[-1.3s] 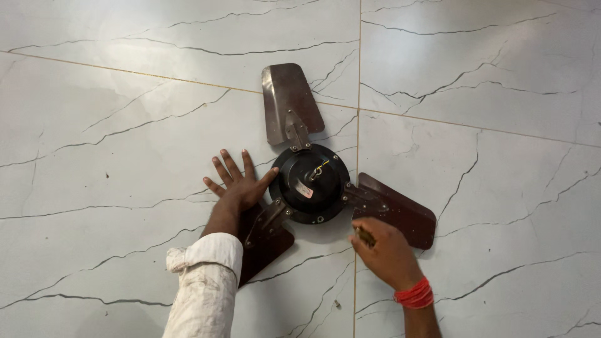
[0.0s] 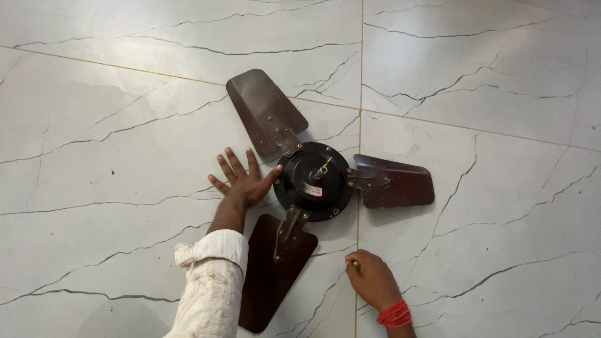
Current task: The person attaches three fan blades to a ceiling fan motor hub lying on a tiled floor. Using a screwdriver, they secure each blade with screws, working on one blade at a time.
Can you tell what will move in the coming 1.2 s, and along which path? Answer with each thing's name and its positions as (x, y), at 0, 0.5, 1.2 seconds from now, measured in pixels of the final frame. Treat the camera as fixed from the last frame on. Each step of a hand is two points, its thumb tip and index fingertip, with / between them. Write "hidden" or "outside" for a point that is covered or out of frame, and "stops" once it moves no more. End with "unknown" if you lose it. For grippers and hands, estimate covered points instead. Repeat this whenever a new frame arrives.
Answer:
screwdriver: (356, 266) (361, 230) (335, 220)
right hand: (349, 263)/(349, 262) (350, 224)/(349, 224) (327, 213)/(327, 209)

